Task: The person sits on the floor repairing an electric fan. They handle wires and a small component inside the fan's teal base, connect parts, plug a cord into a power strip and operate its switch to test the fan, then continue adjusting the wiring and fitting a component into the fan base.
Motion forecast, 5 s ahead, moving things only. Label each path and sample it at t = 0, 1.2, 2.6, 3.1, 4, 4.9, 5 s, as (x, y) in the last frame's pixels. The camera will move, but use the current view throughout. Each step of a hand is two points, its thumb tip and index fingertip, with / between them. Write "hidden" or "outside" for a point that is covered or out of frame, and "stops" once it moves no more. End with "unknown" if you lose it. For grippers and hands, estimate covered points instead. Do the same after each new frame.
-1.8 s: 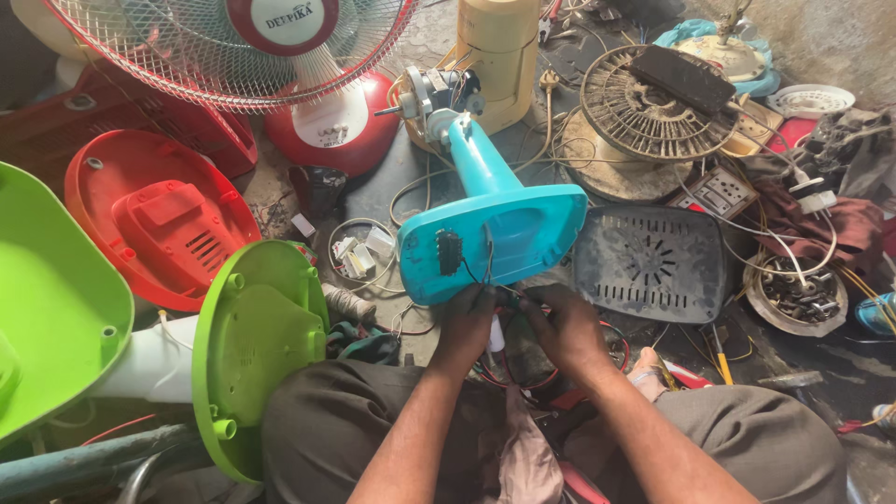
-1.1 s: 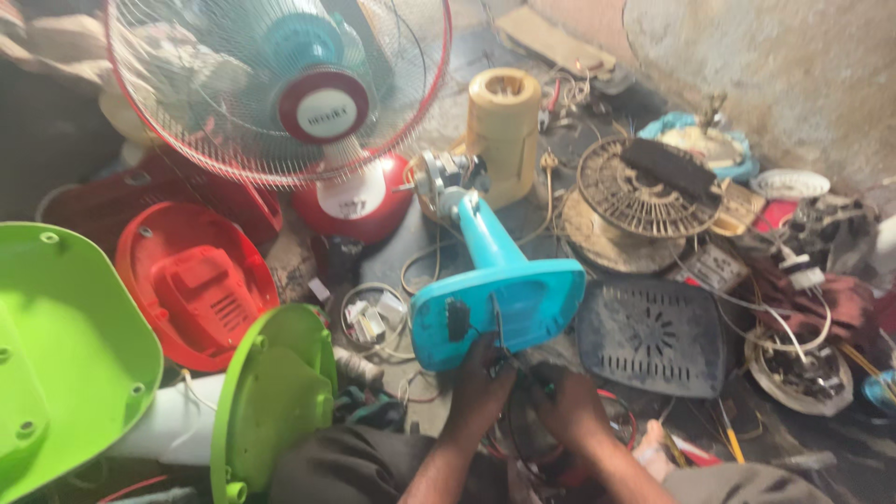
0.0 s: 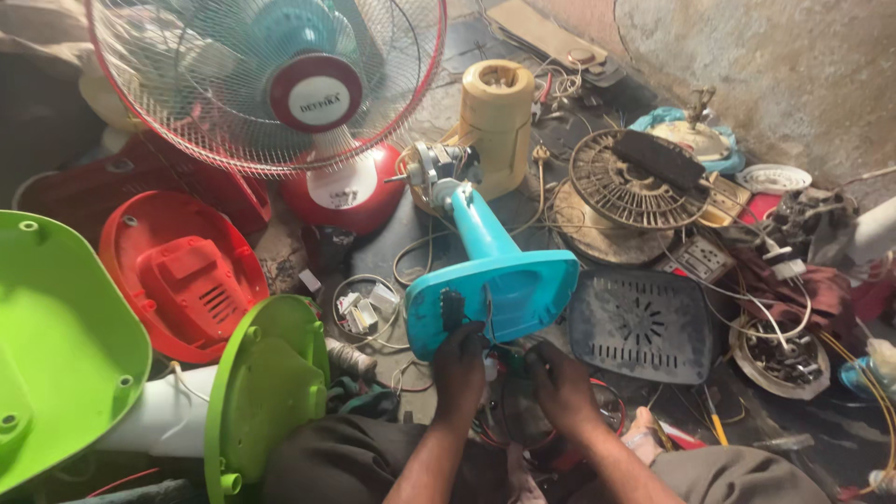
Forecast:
left hand: (472, 333)/(482, 322) (462, 345)/(467, 337) (482, 348)/(481, 343) (457, 337)/(476, 355) (481, 351)/(483, 337) (490, 353)/(487, 348) (462, 346)/(461, 342)
right hand: (532, 361)/(530, 358) (554, 345)/(556, 348) (559, 344)/(555, 344) (555, 344)/(550, 348) (558, 349)/(549, 355) (528, 348)/(526, 338) (534, 341)/(533, 332)

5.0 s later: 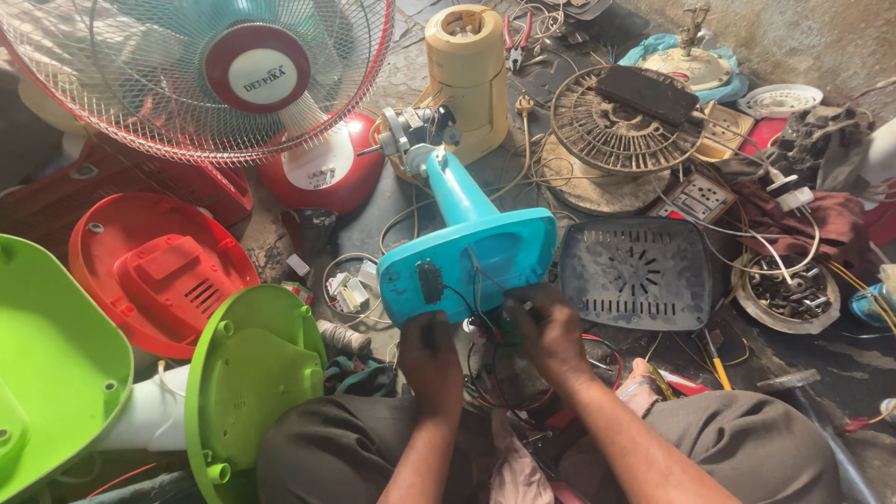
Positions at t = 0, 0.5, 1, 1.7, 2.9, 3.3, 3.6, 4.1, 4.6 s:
small white capacitor with leads: (469, 326) (473, 331) (462, 332) (469, 331) hidden hidden (475, 347) stops
left hand: (438, 318)/(437, 314) (464, 326)/(462, 309) (472, 327)/(464, 311) (453, 325)/(449, 317) (443, 323)/(439, 312) (472, 335)/(473, 323) (475, 339)/(475, 328) (465, 336)/(465, 331) (463, 334)/(463, 330)
right hand: (509, 306)/(509, 297) (538, 287)/(540, 298) (540, 285)/(536, 293) (542, 285)/(539, 292) (540, 289)/(538, 295) (541, 288)/(539, 294) (545, 281)/(541, 291) (547, 288)/(545, 289) (543, 290)/(541, 295)

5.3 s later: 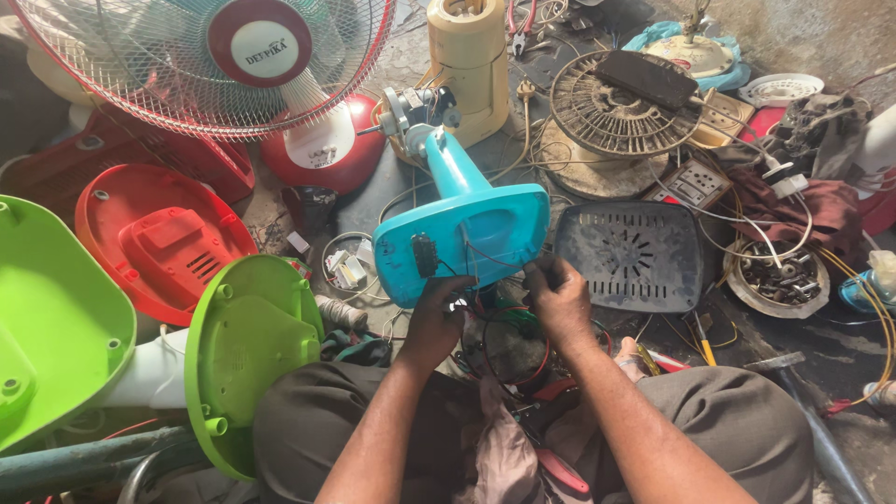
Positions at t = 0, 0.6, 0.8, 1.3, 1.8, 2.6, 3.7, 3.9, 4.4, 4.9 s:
left hand: (460, 312)/(472, 279) (469, 307)/(483, 275) (466, 299)/(480, 280) (440, 277)/(439, 271) (460, 292)/(460, 288) (436, 298)/(443, 294) (439, 299)/(435, 286) (455, 310)/(452, 283) (463, 314)/(455, 305) (472, 310)/(459, 303)
right hand: (528, 267)/(527, 270) (498, 294)/(496, 295) (489, 298)/(485, 300) (500, 281)/(502, 281) (486, 288)/(475, 281) (523, 248)/(521, 256) (519, 250)/(527, 252) (525, 247)/(535, 251) stops

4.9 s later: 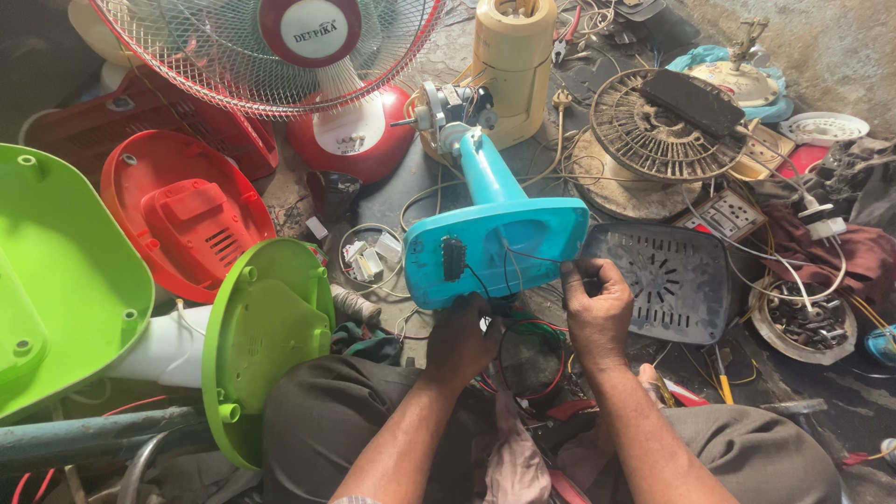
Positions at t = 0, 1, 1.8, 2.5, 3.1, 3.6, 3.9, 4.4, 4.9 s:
bunch of thin fan wires: (515, 267) (513, 274) (511, 285) (512, 282) (506, 286) (508, 286) (513, 289) (509, 282) (500, 289)
left hand: (497, 320)/(484, 312) (470, 306)/(467, 300) (494, 313)/(485, 309) (467, 305)/(466, 296) (464, 304)/(465, 289) (467, 304)/(470, 292) (512, 336)/(510, 329) (480, 305)/(487, 318) (462, 298)/(472, 315)
right hand: (565, 265)/(570, 273) (566, 283)/(575, 275) (501, 316)/(501, 333) (515, 309)/(511, 305) (502, 319)/(508, 307) (534, 307)/(525, 321) (531, 306)/(531, 321) (574, 266)/(567, 267) (496, 312)/(494, 311)

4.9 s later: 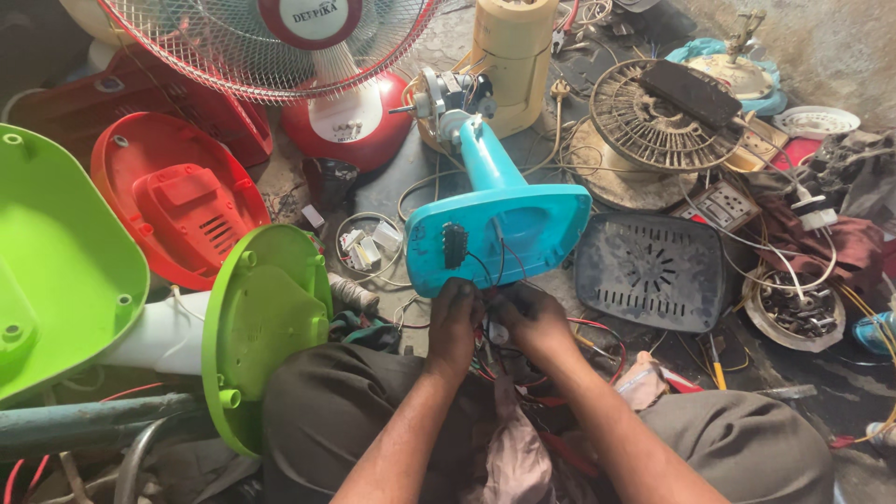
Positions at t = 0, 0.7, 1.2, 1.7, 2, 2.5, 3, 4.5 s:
small white capacitor with leads: hidden hidden hidden hidden hidden (470, 339) hidden (555, 397)
left hand: (465, 284)/(474, 301) (490, 300)/(486, 296) (498, 306)/(495, 297) (510, 324)/(504, 314) (511, 330)/(507, 318) (425, 306)/(431, 298) (485, 342)/(476, 306) (564, 357)/(554, 325)
right hand: (499, 298)/(496, 298) (518, 286)/(507, 288) (512, 295)/(508, 295) (520, 290)/(511, 297) (547, 281)/(531, 292) (494, 352)/(492, 338) (536, 322)/(521, 323) (575, 338)/(562, 336)

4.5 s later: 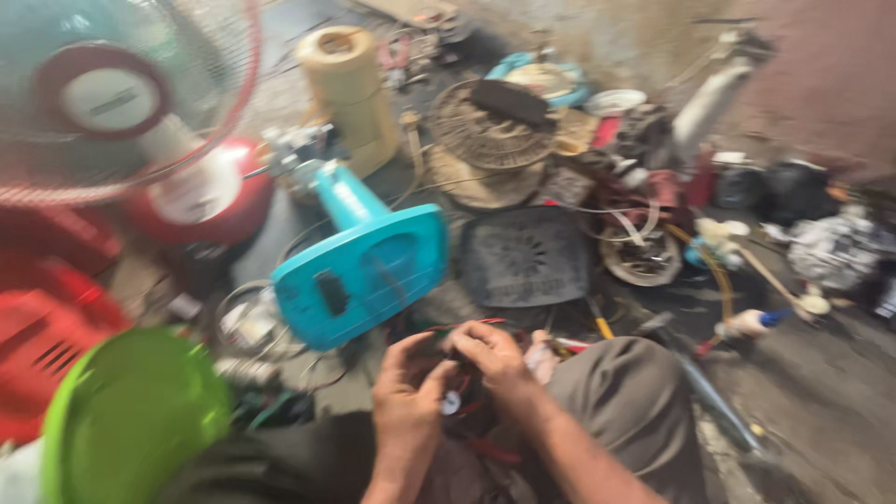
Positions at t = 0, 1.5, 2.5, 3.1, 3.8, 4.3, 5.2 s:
small white capacitor with leads: (451, 403) (590, 228) (577, 238) (576, 238) hidden hidden (510, 216)
bunch of thin fan wires: (398, 301) (408, 306) (407, 300) (405, 301) (403, 301) (403, 295) (410, 279)
left hand: (448, 363)/(432, 338) (459, 291)/(444, 273) (461, 303)/(448, 272) (460, 307)/(450, 276) (460, 307)/(449, 277) (457, 302)/(448, 273) (502, 205)/(502, 205)
right hand: (454, 342)/(445, 345) (578, 191)/(578, 193) (564, 204)/(564, 201) (561, 207)/(559, 202) (561, 207)/(561, 204) (552, 214)/(550, 207) (516, 209)/(518, 207)

